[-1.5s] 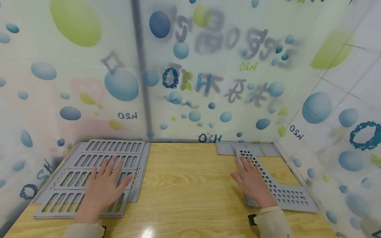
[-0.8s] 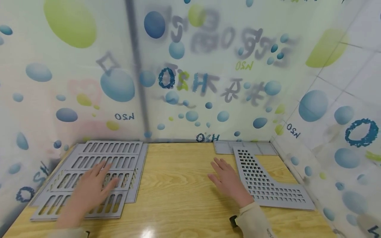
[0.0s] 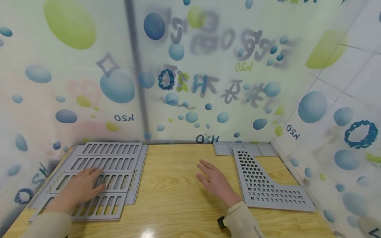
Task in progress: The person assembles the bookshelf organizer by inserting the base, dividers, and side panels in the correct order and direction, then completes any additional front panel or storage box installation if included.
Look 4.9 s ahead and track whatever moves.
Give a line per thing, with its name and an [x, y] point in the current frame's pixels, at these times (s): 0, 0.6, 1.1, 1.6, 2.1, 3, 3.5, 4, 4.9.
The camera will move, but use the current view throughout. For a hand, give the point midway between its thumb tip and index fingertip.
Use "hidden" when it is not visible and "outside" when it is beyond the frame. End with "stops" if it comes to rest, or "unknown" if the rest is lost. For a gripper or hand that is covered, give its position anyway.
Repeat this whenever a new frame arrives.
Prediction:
gray slotted base panel: [93, 174] [93, 173] [93, 173] [107, 175] [133, 174] [173, 185] [177, 188] stops
left hand: [100, 178] [100, 176] [101, 171] [109, 170] [133, 169] [173, 179] [179, 184] [157, 175] [154, 175]
right hand: [194, 170] [181, 179] [181, 179] [187, 175] [195, 170] [208, 168] [209, 170] [220, 170] [262, 180]

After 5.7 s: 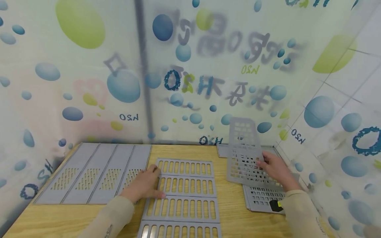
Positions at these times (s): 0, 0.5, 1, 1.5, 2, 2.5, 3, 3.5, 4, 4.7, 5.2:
gray slotted base panel: [183, 197] [184, 197] [184, 197] [184, 197] [182, 197] [193, 199] [193, 200] [192, 199] [192, 199] [188, 191] [188, 191]
gray L-shaped lattice divider: [249, 161] [232, 147] [232, 147] [231, 147] [229, 144] [210, 146] [209, 147] [185, 144] [187, 145] [182, 135] [182, 135]
gray L-shaped lattice divider: [263, 194] [263, 194] [263, 194] [263, 194] [263, 194] [263, 194] [263, 194] [263, 194] [263, 194] [265, 186] [251, 162]
right hand: [252, 160] [238, 152] [238, 151] [235, 149] [232, 148] [215, 150] [238, 163] [216, 159] [223, 156] [261, 178] [251, 153]

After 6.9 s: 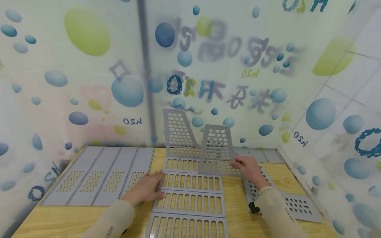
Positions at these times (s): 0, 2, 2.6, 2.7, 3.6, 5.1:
gray L-shaped lattice divider: [218, 156] [185, 150] stops
gray L-shaped lattice divider: [258, 189] [266, 188] [255, 174] [250, 172] [246, 175] [208, 172]
right hand: [233, 166] [260, 182] [256, 164] [252, 164] [253, 184] [246, 188]

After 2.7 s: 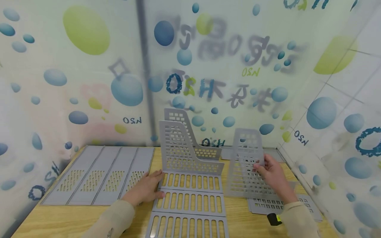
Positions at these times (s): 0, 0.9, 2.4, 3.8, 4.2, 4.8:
gray L-shaped lattice divider: [250, 172] [246, 175] [208, 171] [183, 170] [181, 162] [181, 162]
gray L-shaped lattice divider: [267, 204] [267, 204] [267, 204] [267, 204] [267, 194] [267, 188]
right hand: [252, 163] [253, 183] [246, 188] [220, 185] unknown

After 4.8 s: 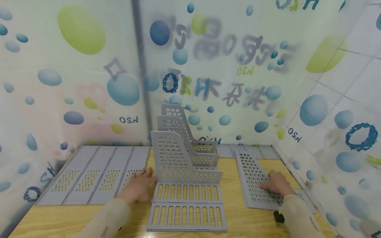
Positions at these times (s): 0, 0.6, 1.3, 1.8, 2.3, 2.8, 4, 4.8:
gray slotted base panel: [188, 186] [188, 184] [188, 181] [185, 182] [182, 183] [187, 201] stops
gray L-shaped lattice divider: [262, 183] [249, 175] [242, 177] [208, 176] [206, 175] [185, 173] [178, 170] [178, 170]
gray L-shaped lattice divider: hidden [263, 196] [263, 196] [263, 196] [263, 196] [263, 196] [262, 186] [251, 190]
right hand: [262, 182] [252, 169] [246, 181] [216, 184] [246, 192] [226, 192] [257, 186] [257, 190]

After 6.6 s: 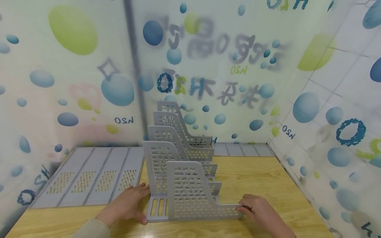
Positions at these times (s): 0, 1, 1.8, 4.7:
gray slotted base panel: [161, 204] [200, 200] [200, 200] [267, 163]
gray L-shaped lattice divider: [179, 122] [179, 122] [179, 122] [222, 129]
gray L-shaped lattice divider: [178, 136] [178, 136] [178, 136] [222, 144]
gray L-shaped lattice divider: [173, 139] [173, 139] [173, 139] [221, 159]
gray L-shaped lattice divider: [167, 158] [167, 158] [167, 158] [220, 179]
gray L-shaped lattice divider: [194, 196] [170, 200] [170, 200] [229, 207]
large gray ribbed back panel: [93, 177] [93, 177] [93, 177] [111, 188]
left hand: [146, 206] [140, 174] [165, 148] [133, 186]
right hand: [234, 213] [220, 214] [216, 188] [261, 148]

